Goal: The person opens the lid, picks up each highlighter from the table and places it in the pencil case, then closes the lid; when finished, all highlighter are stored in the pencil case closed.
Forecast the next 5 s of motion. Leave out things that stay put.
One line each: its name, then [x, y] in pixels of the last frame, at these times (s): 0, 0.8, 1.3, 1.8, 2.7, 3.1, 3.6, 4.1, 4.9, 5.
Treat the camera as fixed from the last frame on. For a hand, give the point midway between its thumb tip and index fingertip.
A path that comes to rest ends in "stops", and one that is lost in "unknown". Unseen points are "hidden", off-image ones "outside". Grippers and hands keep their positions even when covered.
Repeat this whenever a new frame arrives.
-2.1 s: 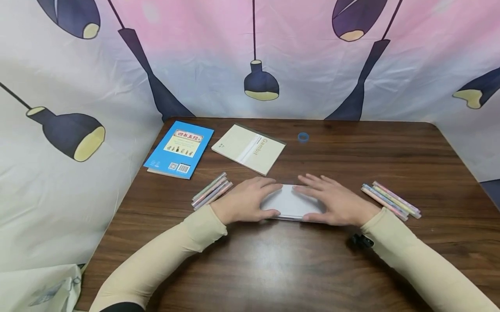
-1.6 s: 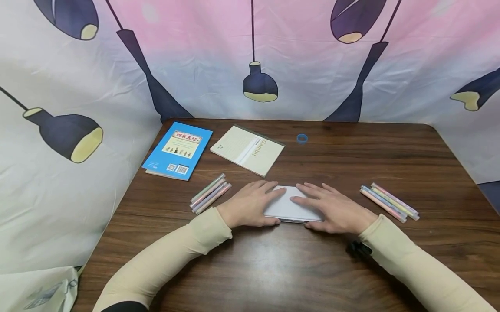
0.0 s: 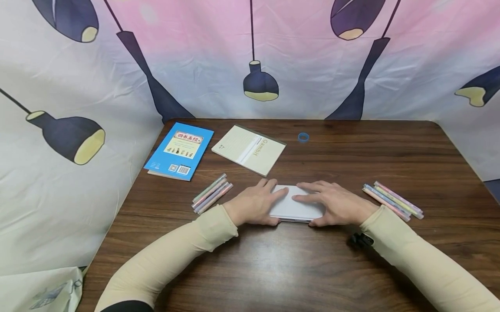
white pencil case: [298, 204] [298, 203] [301, 204] [301, 200] [301, 189] stops
left hand: [278, 205] [279, 205] [273, 202] [265, 195] stops
right hand: [295, 211] [297, 209] [301, 204] [305, 177] [300, 154] [299, 154] [299, 154] [299, 155] [377, 175] [383, 182]

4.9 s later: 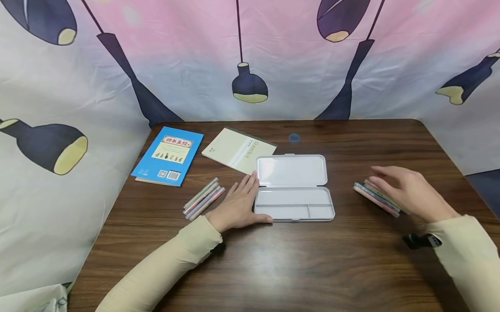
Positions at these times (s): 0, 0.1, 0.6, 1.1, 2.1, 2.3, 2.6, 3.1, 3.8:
right hand: [367, 174] [373, 180] [389, 200] [386, 204] [380, 211] [379, 212] [379, 212] [379, 210] [383, 207]

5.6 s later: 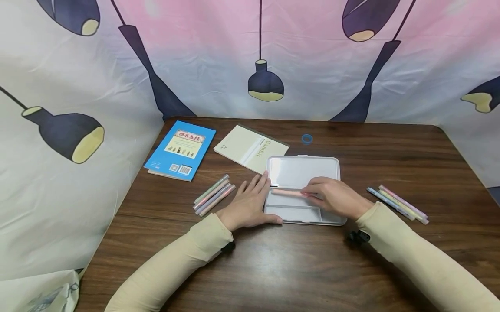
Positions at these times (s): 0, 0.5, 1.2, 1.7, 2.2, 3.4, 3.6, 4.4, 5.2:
right hand: [299, 197] [293, 199] [293, 199] [294, 199] [295, 198] [393, 208] [401, 213] [397, 214] [396, 214]

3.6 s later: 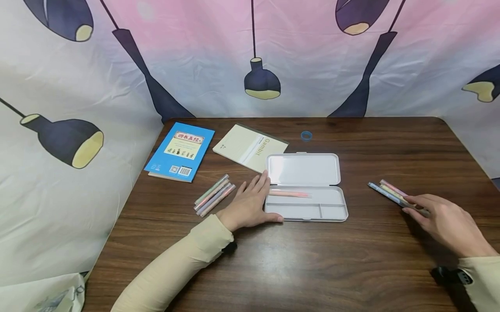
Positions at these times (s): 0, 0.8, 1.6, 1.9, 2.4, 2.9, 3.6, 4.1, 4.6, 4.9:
blue highlighter: [391, 198] [391, 196] [390, 196] [389, 196] [384, 192] [334, 189] [297, 196] [291, 196] stops
right hand: [403, 206] [399, 208] [398, 208] [397, 208] [396, 203] [341, 193] [305, 199] [295, 198] stops

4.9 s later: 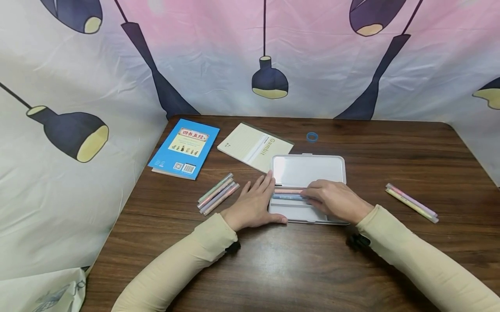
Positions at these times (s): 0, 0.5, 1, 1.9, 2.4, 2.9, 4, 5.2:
yellow highlighter: [412, 205] [412, 205] [412, 205] [412, 205] [412, 205] [415, 205] [410, 205] [377, 189]
right hand: [299, 199] [300, 199] [335, 192] [410, 208] [416, 214] [416, 214] [415, 215] [382, 195]

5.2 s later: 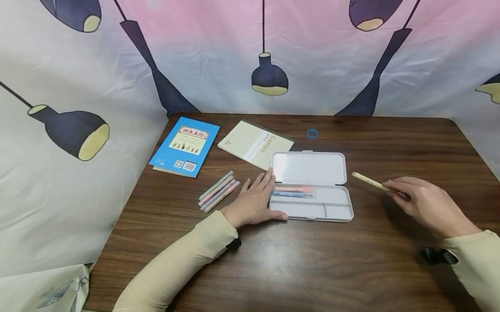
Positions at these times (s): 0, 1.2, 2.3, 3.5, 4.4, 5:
yellow highlighter: [376, 185] [294, 196] stops
right hand: [383, 191] [299, 199] [296, 199] [370, 186] [419, 198] [418, 200]

